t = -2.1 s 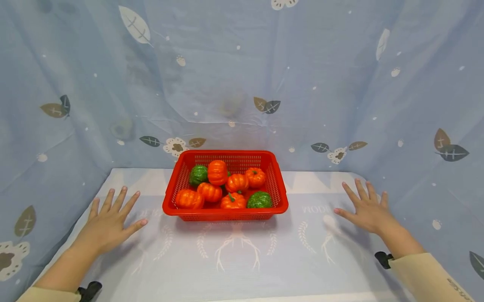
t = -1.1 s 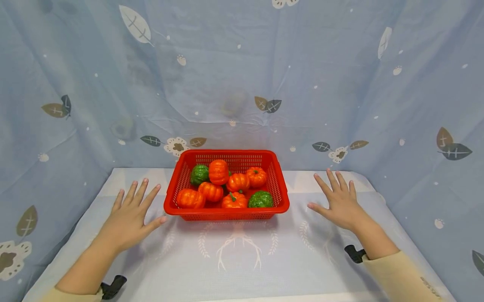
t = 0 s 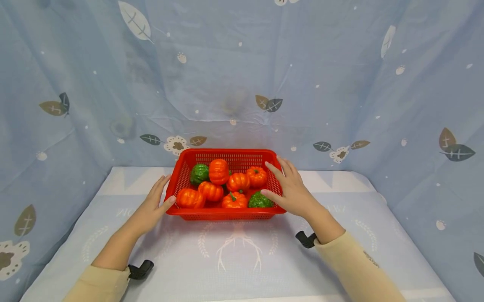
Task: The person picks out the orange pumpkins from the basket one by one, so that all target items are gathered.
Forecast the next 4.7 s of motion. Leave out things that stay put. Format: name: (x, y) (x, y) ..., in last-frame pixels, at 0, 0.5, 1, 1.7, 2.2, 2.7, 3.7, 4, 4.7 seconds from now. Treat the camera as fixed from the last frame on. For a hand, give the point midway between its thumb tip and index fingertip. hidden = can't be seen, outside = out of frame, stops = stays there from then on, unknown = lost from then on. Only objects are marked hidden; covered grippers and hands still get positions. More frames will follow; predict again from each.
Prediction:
orange pumpkin: (219, 171) (219, 171) (219, 171) (218, 171) (219, 172) (222, 173) (250, 174) (268, 174) (300, 170)
right hand: (261, 177) (236, 166) (216, 162) (210, 165) (211, 168) (215, 171) (247, 171) (266, 171) (301, 170)

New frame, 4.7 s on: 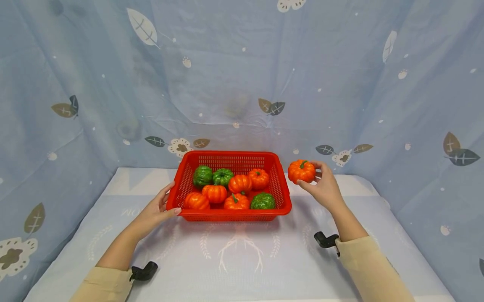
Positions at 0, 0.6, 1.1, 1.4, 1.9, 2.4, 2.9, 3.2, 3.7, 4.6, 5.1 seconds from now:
right hand: (303, 172) (306, 176) (306, 180) (306, 181) (307, 180) (310, 172) (284, 172) (264, 175) (242, 174) (236, 180) (237, 181)

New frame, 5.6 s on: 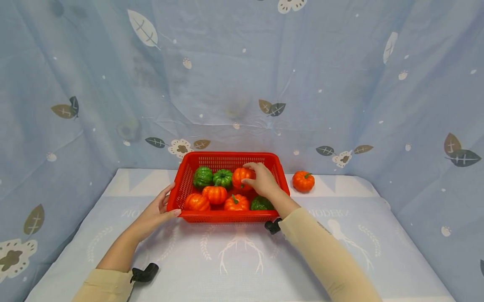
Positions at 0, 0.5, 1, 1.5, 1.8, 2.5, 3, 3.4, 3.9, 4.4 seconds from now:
orange pumpkin: (244, 179) (255, 166) (282, 160) (313, 164) (326, 169) (330, 183) (328, 187) (330, 187) (328, 185) (325, 182)
right hand: (240, 174) (253, 163) (282, 158) (316, 160) (329, 164) (333, 177) (330, 181) (335, 185) (333, 183) (331, 182)

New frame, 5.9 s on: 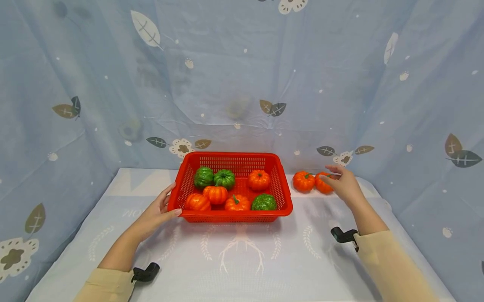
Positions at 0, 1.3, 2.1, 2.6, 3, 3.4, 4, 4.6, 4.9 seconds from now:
orange pumpkin: (259, 180) (259, 180) (258, 181) (250, 184) (250, 184) (248, 180) (261, 169) (285, 170) (305, 173)
right hand: (320, 172) (253, 167) (250, 172) (249, 179) (247, 181) (247, 177) (260, 166) (284, 167) (305, 169)

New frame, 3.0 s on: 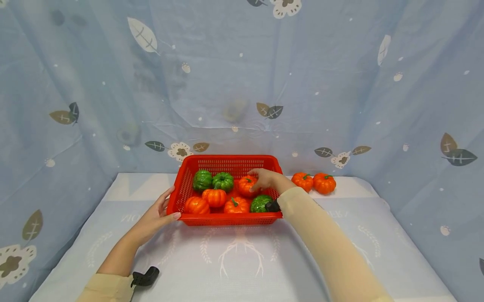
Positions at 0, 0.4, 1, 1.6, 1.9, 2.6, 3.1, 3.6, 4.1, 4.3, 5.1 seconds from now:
orange pumpkin: (249, 185) (247, 182) (260, 171) (282, 172) (302, 174) (348, 177) (352, 179) (348, 184) stops
right hand: (246, 183) (245, 179) (258, 168) (282, 168) (302, 170) (351, 173) (356, 175) (353, 181) stops

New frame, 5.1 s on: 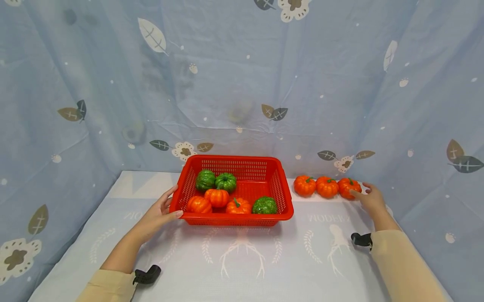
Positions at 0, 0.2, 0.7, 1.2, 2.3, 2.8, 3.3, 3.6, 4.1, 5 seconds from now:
orange pumpkin: (238, 207) (238, 207) (238, 207) (238, 207) (238, 207) (238, 207) (238, 207) (238, 206) (238, 205) (259, 191)
right hand: (358, 187) (360, 187) (354, 187) (325, 183) (253, 186) (240, 194) (235, 199) (235, 200) (233, 200) (257, 182)

